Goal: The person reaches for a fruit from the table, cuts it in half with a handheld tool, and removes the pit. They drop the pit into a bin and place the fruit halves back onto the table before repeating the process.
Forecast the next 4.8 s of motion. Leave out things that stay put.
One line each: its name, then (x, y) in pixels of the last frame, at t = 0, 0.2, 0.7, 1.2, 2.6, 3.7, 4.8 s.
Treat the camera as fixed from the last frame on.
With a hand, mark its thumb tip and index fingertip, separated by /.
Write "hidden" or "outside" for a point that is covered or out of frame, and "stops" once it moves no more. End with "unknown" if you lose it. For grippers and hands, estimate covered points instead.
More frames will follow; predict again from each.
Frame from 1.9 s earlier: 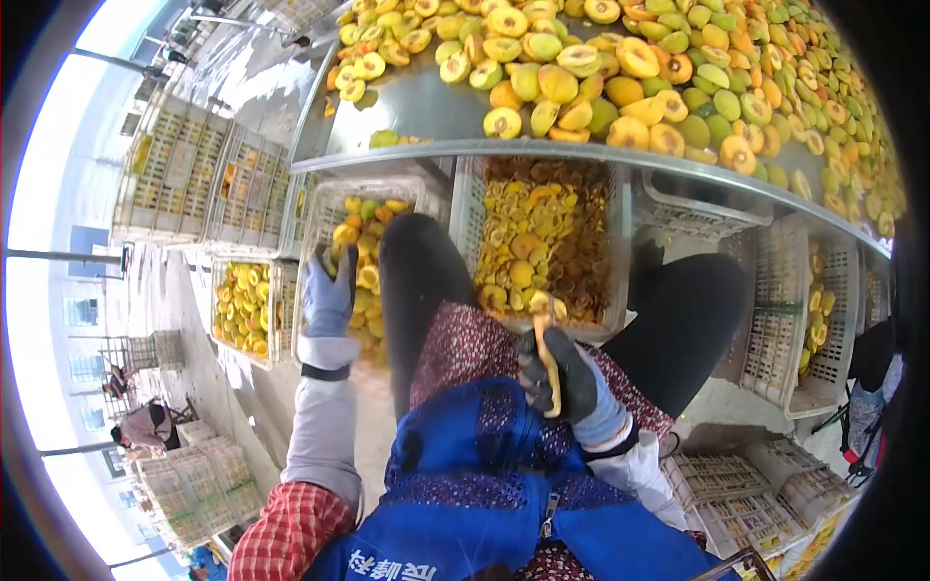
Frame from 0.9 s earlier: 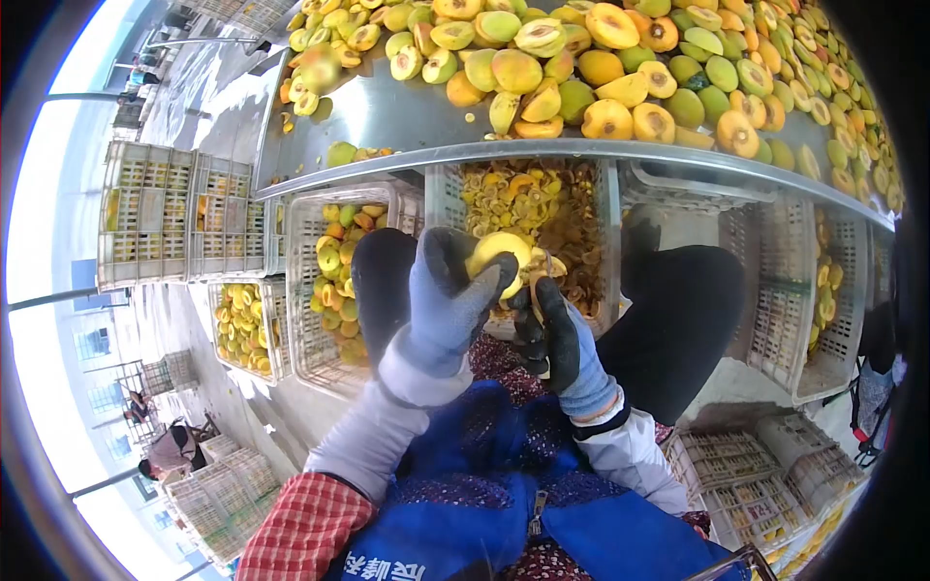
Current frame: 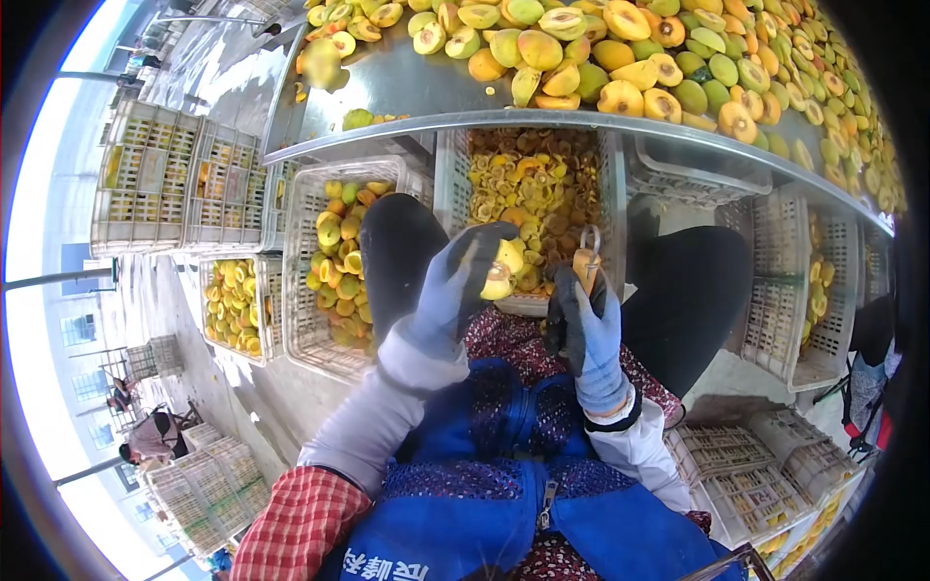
wooden-handled pitting tool: (586, 264) (548, 276) (584, 280) (538, 313) (546, 324) (543, 339) (551, 308)
yellow peach half: (501, 267) (523, 278) (520, 275) (527, 282) (545, 298) (549, 301) hidden
left hand: (496, 244)/(509, 237) (494, 268)/(511, 248) (496, 257)/(506, 240) (505, 277)/(508, 250) (549, 284)/(551, 278) (552, 281)/(557, 278) (482, 101)/(461, 84)
right hand: (561, 281)/(553, 274) (525, 300)/(544, 279) (555, 303)/(560, 272) (534, 342)/(546, 312) (547, 322)/(536, 338) (555, 327)/(534, 360) (557, 294)/(532, 311)

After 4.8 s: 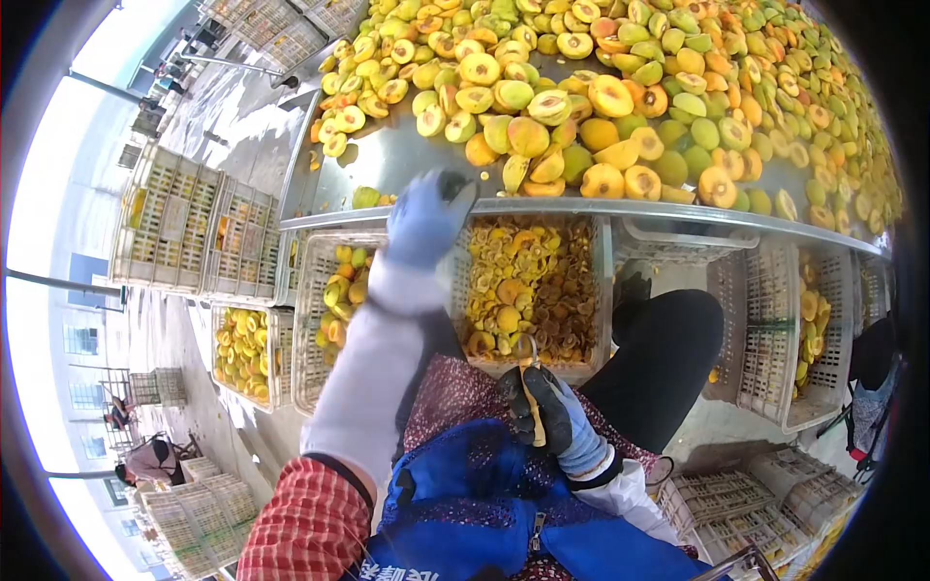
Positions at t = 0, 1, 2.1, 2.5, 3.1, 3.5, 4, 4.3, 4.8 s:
wooden-handled pitting tool: (529, 381) (561, 327) (533, 387) (551, 398) (508, 524) (557, 428) (583, 358) (565, 352) (537, 337)
orange peach half: (481, 150) (521, 266) (523, 358) (511, 358) (317, 288) (481, 318) (517, 334) (488, 333) (320, 315)
left hand: (472, 196)/(455, 178) (497, 249)/(529, 236) (531, 351)/(535, 335) (502, 330)/(523, 333) (324, 280)/(320, 275) (487, 324)/(490, 288) (505, 368)/(520, 309) (474, 355)/(483, 304) (328, 318)/(334, 306)
right hand: (535, 369)/(513, 383) (560, 343)/(542, 342) (531, 396)/(516, 393) (568, 385)/(555, 423) (518, 495)/(552, 462) (439, 516)/(440, 495) (557, 374)/(571, 337) (533, 366)/(546, 337) (515, 363)/(530, 341)

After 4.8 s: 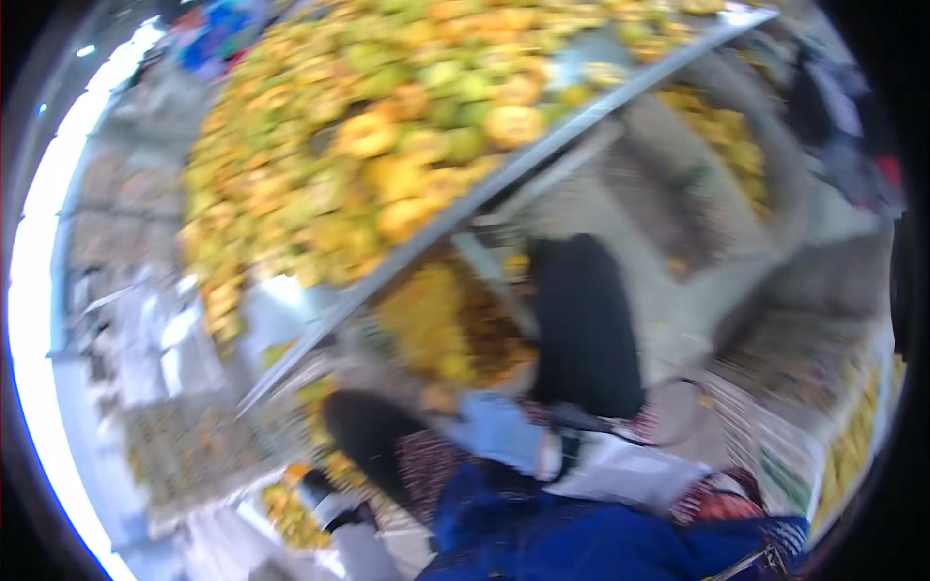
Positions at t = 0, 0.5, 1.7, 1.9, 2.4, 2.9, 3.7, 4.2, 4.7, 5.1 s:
wooden-handled pitting tool: (440, 398) (430, 399) (415, 451) (425, 452) (453, 445) (446, 459) (450, 451) (454, 435) (478, 382) (488, 379)
yellow-green peach half: (305, 274) (310, 266) (391, 443) (405, 438) (423, 429) (439, 427) (412, 430) hidden hidden hidden
wide yellow-orange peach half: (366, 135) (366, 135) (366, 135) (366, 135) (366, 135) (366, 135) (366, 135) (366, 135) (369, 133) (332, 211)
orange peach half with pit: (404, 223) (404, 223) (404, 223) (404, 223) (404, 223) (404, 223) (404, 223) (404, 223) (404, 223) (357, 279)
left hand: (304, 472)/(302, 459) (316, 276)/(291, 263) (352, 446)/(374, 425) (373, 443)/(382, 424) (406, 429)/(405, 415) (414, 423)/(424, 406) (389, 430)/(387, 418) (291, 418)/(287, 411) (401, 176)/(387, 155) (349, 263)/(318, 239)
right hand: (434, 432)/(438, 404) (431, 418)/(434, 389) (433, 471)/(419, 435) (440, 475)/(425, 439) (464, 473)/(450, 442) (455, 447)/(450, 482) (464, 436)/(456, 472) (454, 414)/(447, 445) (481, 367)/(470, 393) (492, 365)/(477, 390)

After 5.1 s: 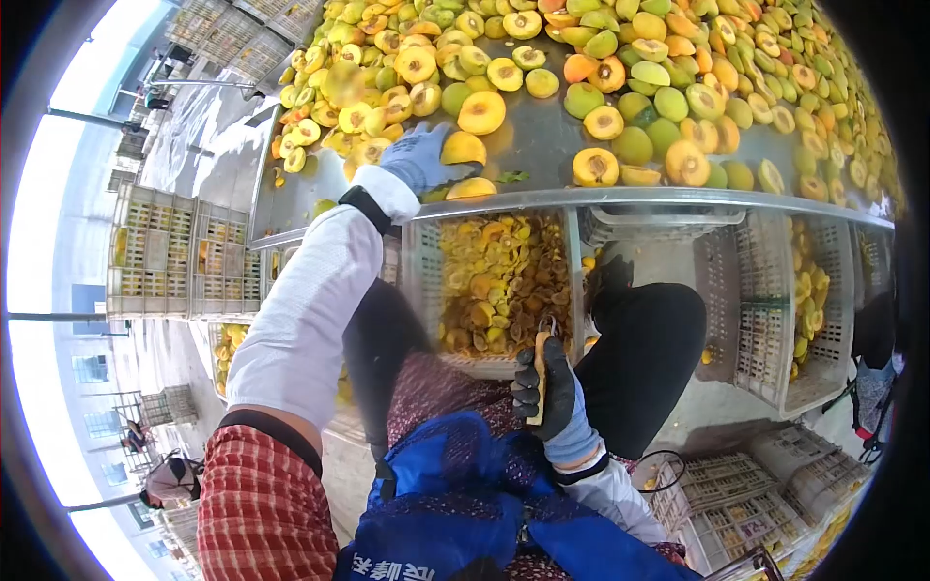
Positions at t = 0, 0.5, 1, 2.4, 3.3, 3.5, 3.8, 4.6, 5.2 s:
wooden-handled pitting tool: (542, 353) (538, 348) (483, 380) (466, 424) (456, 423) (456, 421) (459, 417) (480, 384) (533, 355)
large orange peach half: hidden (495, 334) (439, 401) (474, 379) (458, 376) (462, 374) (462, 371) hidden hidden
green-skinned peach half: (421, 204) (421, 204) (421, 204) (421, 204) (421, 204) (421, 204) (421, 204) (421, 204) (436, 177)
orange peach half with pit: (471, 189) (467, 165) stops
left hand: (475, 171)/(455, 132) (462, 355)/(483, 333) (418, 371)/(456, 355) (474, 382)/(480, 356) (451, 393)/(465, 354) (458, 387)/(468, 349) (453, 381)/(468, 351) (321, 293)/(317, 290) (441, 194)/(422, 162)
right hand: (553, 343)/(526, 357) (533, 350)/(512, 353) (471, 403)/(470, 367) (476, 420)/(462, 418) (468, 413)/(451, 438) (475, 404)/(451, 439) (478, 400)/(450, 434) (496, 366)/(467, 392) (548, 340)/(519, 360)

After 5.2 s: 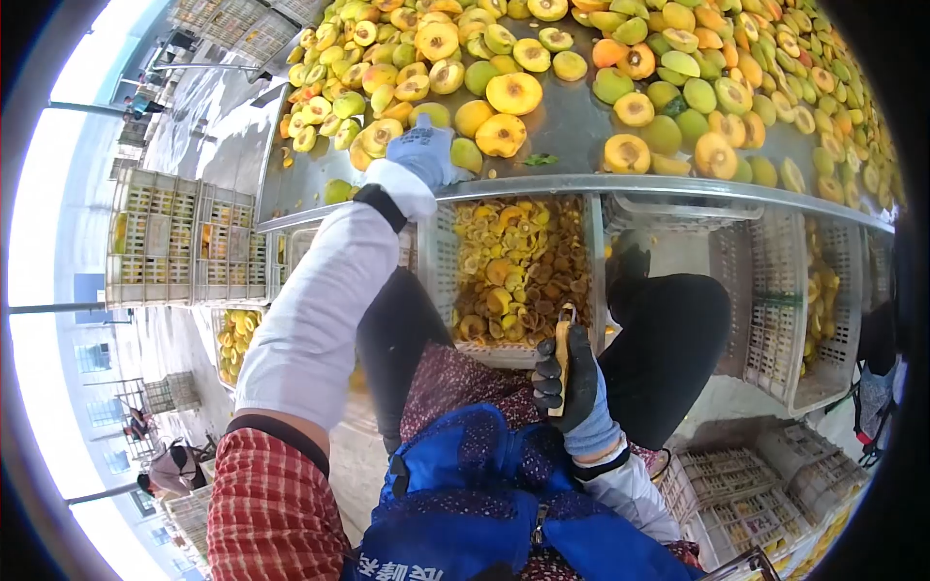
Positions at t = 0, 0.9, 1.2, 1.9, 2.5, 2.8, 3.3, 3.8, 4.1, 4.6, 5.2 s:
wooden-handled pitting tool: (562, 346) (523, 357) (501, 386) (525, 393) (507, 401) (512, 397) (518, 399) (512, 387) (520, 387) (517, 392) (518, 377)
green-skinned peach half: (464, 155) (477, 351) (482, 373) (479, 368) (479, 380) (490, 367) (487, 376) (493, 351) (490, 368) (487, 365) (490, 356)
left hand: (466, 174)/(446, 140) (450, 319)/(484, 313) (445, 351)/(479, 326) (477, 352)/(494, 334) (484, 376)/(483, 351) (499, 361)/(503, 347) (498, 373)/(493, 345) (509, 352)/(510, 337) (490, 359)/(493, 332) (504, 360)/(506, 339) (500, 344)/(502, 328)
right hand: (578, 330)/(548, 351) (505, 382)/(519, 347) (498, 409)/(516, 386) (523, 415)/(529, 387) (496, 429)/(512, 391) (505, 423)/(519, 385) (503, 420)/(520, 381) (507, 415)/(519, 378) (509, 417)/(527, 373) (505, 415)/(521, 376) (502, 404)/(510, 375)

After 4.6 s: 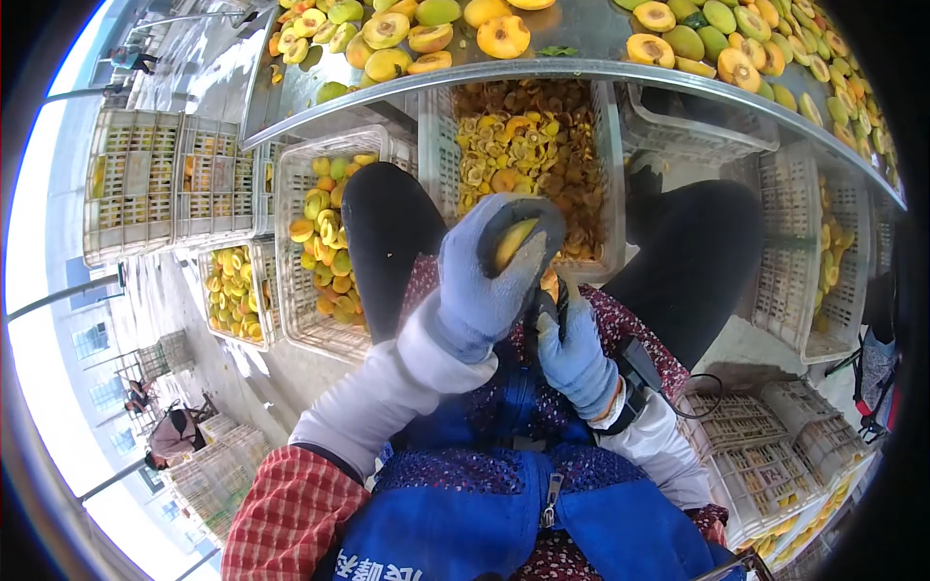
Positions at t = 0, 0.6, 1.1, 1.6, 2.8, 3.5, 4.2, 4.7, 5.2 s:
wooden-handled pitting tool: (549, 285) (545, 273) (561, 275) (548, 277) (540, 305) (540, 296) (493, 318) (478, 300) (531, 254)
green-skinned peach half: (517, 243) (517, 237) (526, 247) (525, 233) (533, 244) (544, 249) (498, 265) (382, 257) hidden
left hand: (541, 232)/(542, 206) (532, 218)/(532, 202) (534, 236)/(531, 198) (553, 230)/(551, 207) (551, 239)/(563, 221) (543, 227)/(556, 217) (502, 264)/(502, 235) (331, 234)/(364, 214) (400, 138)/(391, 128)
right hand: (536, 314)/(554, 264) (528, 306)/(535, 272) (542, 306)/(557, 253) (538, 303)/(540, 273) (554, 275)/(529, 313) (558, 278)/(528, 318) (512, 294)/(487, 342) (498, 280)/(477, 321) (529, 248)/(504, 260)

